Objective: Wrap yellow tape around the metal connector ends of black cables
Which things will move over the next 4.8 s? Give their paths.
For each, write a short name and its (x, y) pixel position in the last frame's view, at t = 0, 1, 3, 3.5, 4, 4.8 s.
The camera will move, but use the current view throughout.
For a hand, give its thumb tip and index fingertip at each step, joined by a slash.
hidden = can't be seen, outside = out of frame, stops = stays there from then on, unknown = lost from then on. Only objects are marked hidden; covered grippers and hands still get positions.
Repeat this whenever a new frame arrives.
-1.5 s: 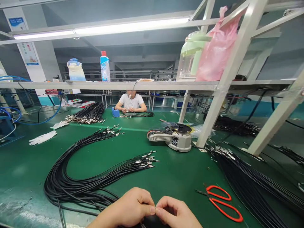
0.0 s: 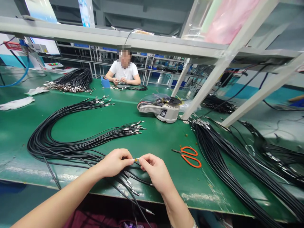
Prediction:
piece of yellow tape: hidden hidden hidden hidden (181, 102) (143, 139)
right hand: (139, 158)/(139, 163) (140, 159)/(139, 165) (178, 110)/(176, 112) (179, 102)/(178, 104) (178, 103)/(177, 103) (145, 139)/(142, 142)

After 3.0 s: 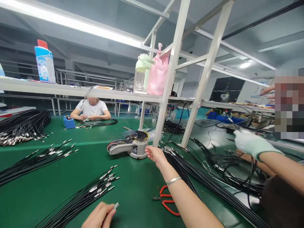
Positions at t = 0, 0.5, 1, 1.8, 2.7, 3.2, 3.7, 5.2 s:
piece of yellow tape: hidden hidden (146, 138) (111, 208) (109, 203) (109, 203) (108, 204) (109, 200)
right hand: (145, 146)/(144, 148) (145, 137)/(144, 138) (144, 139)/(142, 140) (112, 208)/(110, 213) (108, 205)/(107, 211) (109, 203)/(107, 212) (109, 204)/(107, 211) (108, 204)/(107, 209)

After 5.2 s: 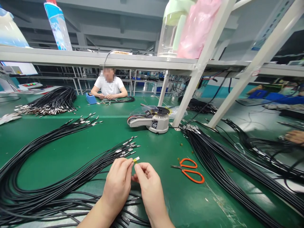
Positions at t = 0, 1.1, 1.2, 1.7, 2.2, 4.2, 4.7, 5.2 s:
black cable with metal connector: (136, 159) (135, 166) (134, 170) (141, 176) (145, 181) hidden hidden (132, 163)
piece of yellow tape: (135, 161) (133, 167) (133, 170) (139, 177) hidden hidden hidden (141, 162)
left hand: (131, 166)/(134, 162) (134, 167)/(132, 175) (134, 170)/(130, 179) (140, 176)/(135, 184) (143, 179)/(146, 187) (10, 184)/(23, 179) (24, 218)/(32, 198) (6, 194)/(19, 188)
right hand: (135, 163)/(134, 167) (135, 167)/(134, 172) (134, 170)/(135, 174) (145, 173)/(142, 174) (147, 179)/(145, 182) unknown

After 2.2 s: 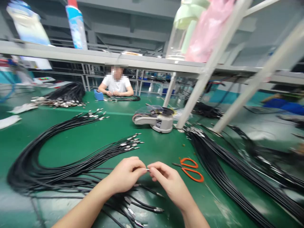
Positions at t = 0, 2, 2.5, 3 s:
black cable with metal connector: (147, 170) hidden hidden (136, 155)
left hand: (146, 168)/(147, 175) (36, 159)/(44, 157) (46, 187)/(51, 174) (34, 166)/(42, 163)

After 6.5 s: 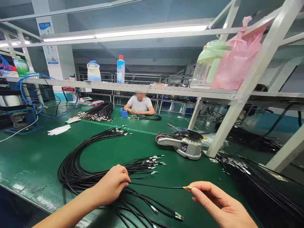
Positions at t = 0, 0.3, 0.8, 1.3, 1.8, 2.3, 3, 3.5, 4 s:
black cable with metal connector: (166, 187) (178, 197) (189, 213) (191, 220) (192, 225) outside outside outside outside
piece of yellow tape: (187, 188) (187, 196) (193, 215) (195, 222) (196, 227) hidden hidden hidden hidden
left hand: (126, 183)/(130, 186) (168, 196)/(172, 200) (189, 214)/(188, 217) (188, 218)/(187, 227) (190, 226)/outside outside outside outside outside
right hand: (191, 190)/(189, 191) (193, 198)/(192, 202) (198, 215)/(198, 221) (199, 220)/(200, 227) (200, 226)/outside outside outside outside outside

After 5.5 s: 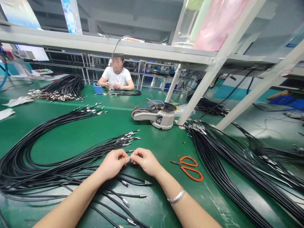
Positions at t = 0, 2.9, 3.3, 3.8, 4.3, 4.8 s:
piece of yellow tape: hidden (162, 109) (133, 153) stops
left hand: (130, 158)/(129, 162) (130, 156)/(133, 154) (126, 154)/(129, 154) (126, 155)/(130, 157) (127, 156)/(134, 155) (127, 156)/(135, 152)
right hand: (130, 156)/(131, 159) (161, 106)/(160, 107) (134, 153)/(135, 159) (131, 153)/(131, 159) stops

